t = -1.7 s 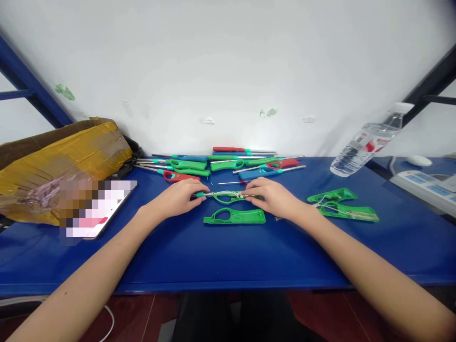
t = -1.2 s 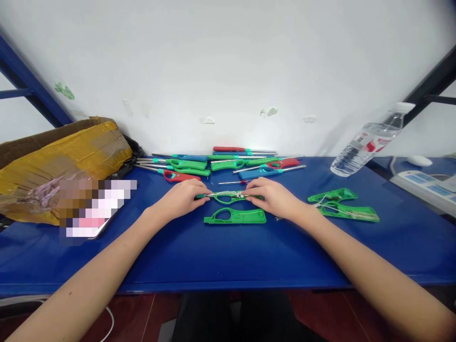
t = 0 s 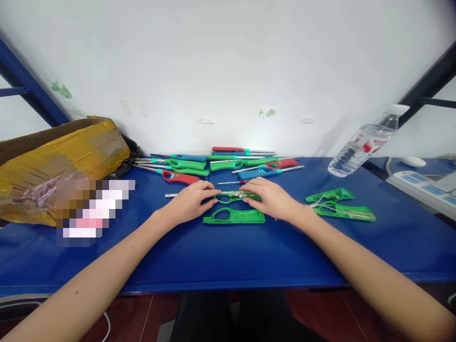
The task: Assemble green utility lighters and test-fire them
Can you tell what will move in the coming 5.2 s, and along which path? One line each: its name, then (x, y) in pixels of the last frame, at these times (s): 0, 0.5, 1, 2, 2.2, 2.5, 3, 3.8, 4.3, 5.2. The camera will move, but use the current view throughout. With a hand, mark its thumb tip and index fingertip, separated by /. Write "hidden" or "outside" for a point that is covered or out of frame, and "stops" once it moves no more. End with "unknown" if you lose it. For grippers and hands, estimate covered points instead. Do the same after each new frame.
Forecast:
left hand: (216, 200)/(223, 194) (217, 201)/(224, 193) (217, 201)/(224, 193) (226, 210)/(234, 199) (226, 210)/(234, 198) (226, 210)/(234, 197) (226, 211)/(233, 196) (226, 210)/(233, 198) (226, 209)/(231, 197) (228, 209)/(233, 202)
right hand: (245, 199)/(239, 192) (244, 198)/(238, 197) (241, 196)/(237, 198) (245, 199)/(236, 198) (246, 200)/(237, 198) (246, 200)/(237, 199) (245, 201)/(237, 200) (245, 202)/(238, 203) (245, 201)/(236, 199) (244, 203)/(237, 203)

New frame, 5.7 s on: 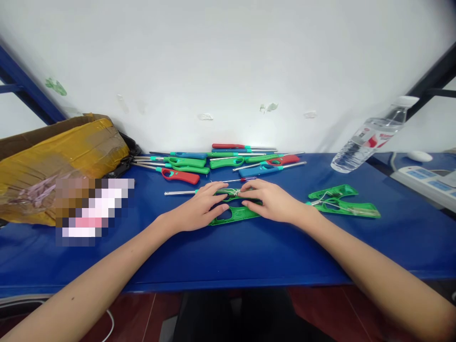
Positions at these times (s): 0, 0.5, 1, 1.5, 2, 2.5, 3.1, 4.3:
left hand: (227, 209)/(233, 199) (230, 213)/(234, 200) (228, 211)/(233, 195) (218, 198)/(220, 186) (212, 193)/(221, 190) (212, 194)/(222, 192) (215, 197)/(225, 195) (216, 196)/(222, 196)
right hand: (245, 204)/(237, 200) (245, 203)/(238, 201) (245, 205)/(236, 198) (244, 203)/(235, 193) (244, 201)/(237, 197) (241, 201)/(233, 190) (237, 201)/(229, 194) (238, 202)/(228, 194)

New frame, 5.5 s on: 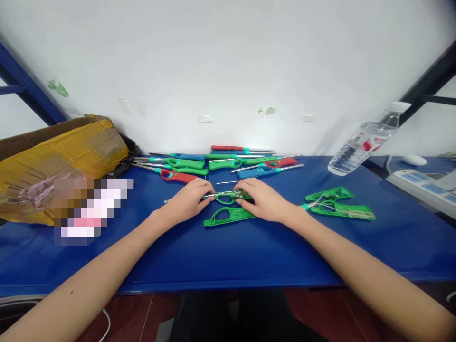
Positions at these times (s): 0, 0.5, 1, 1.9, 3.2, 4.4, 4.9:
left hand: (214, 197)/(215, 197) (214, 196)/(214, 194) (216, 195)/(217, 193) (215, 195)/(214, 195) (218, 201)/(223, 198) stops

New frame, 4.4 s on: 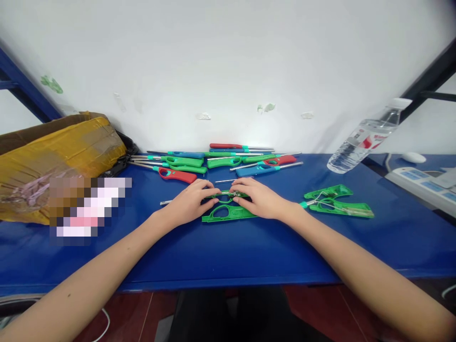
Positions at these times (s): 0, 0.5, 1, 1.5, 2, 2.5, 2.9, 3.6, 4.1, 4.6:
left hand: (217, 201)/(223, 196) (218, 201)/(223, 196) (204, 199)/(209, 196) (204, 198)/(210, 194) (203, 196)/(210, 192) (204, 198)/(209, 196) (203, 198)/(206, 200) (208, 200)/(211, 198) stops

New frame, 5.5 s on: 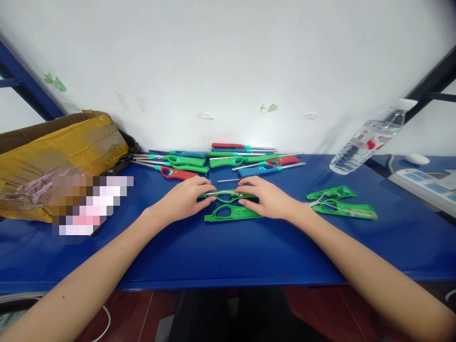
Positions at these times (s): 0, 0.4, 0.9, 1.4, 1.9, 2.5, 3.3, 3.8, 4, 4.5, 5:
right hand: (240, 203)/(234, 194) (240, 202)/(234, 194) (235, 204)/(228, 194) (233, 205)/(227, 193) (230, 203)/(225, 193) (238, 198)/(231, 188) (245, 197)/(238, 193) (244, 200)/(236, 192) (244, 200)/(237, 193) (243, 202)/(236, 194) (246, 198)/(238, 191)

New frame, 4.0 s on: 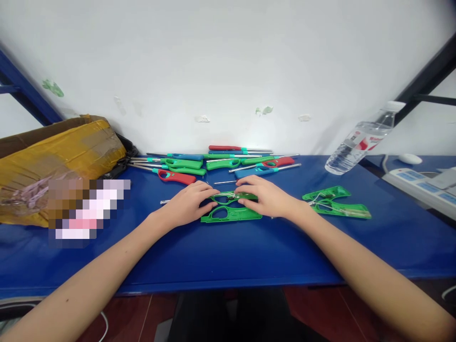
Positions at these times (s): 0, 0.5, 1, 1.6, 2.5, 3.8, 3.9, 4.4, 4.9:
small teal lighter trigger: hidden hidden hidden hidden (269, 201) (234, 192) (232, 192) (227, 192) (226, 193)
left hand: (216, 204)/(221, 196) (215, 204)/(222, 196) (214, 202)/(219, 193) (211, 197)/(215, 188) (202, 200)/(203, 190) (215, 195)/(220, 187) (218, 195)/(223, 186) (221, 194)/(225, 193) (220, 191)/(221, 193)
right hand: (240, 202)/(234, 195) (240, 203)/(233, 196) (242, 200)/(234, 193) (234, 222)/(231, 216) (265, 196)/(266, 191) (234, 197)/(232, 192) (232, 197)/(230, 190) (229, 192)/(227, 200) (228, 200)/(221, 193)

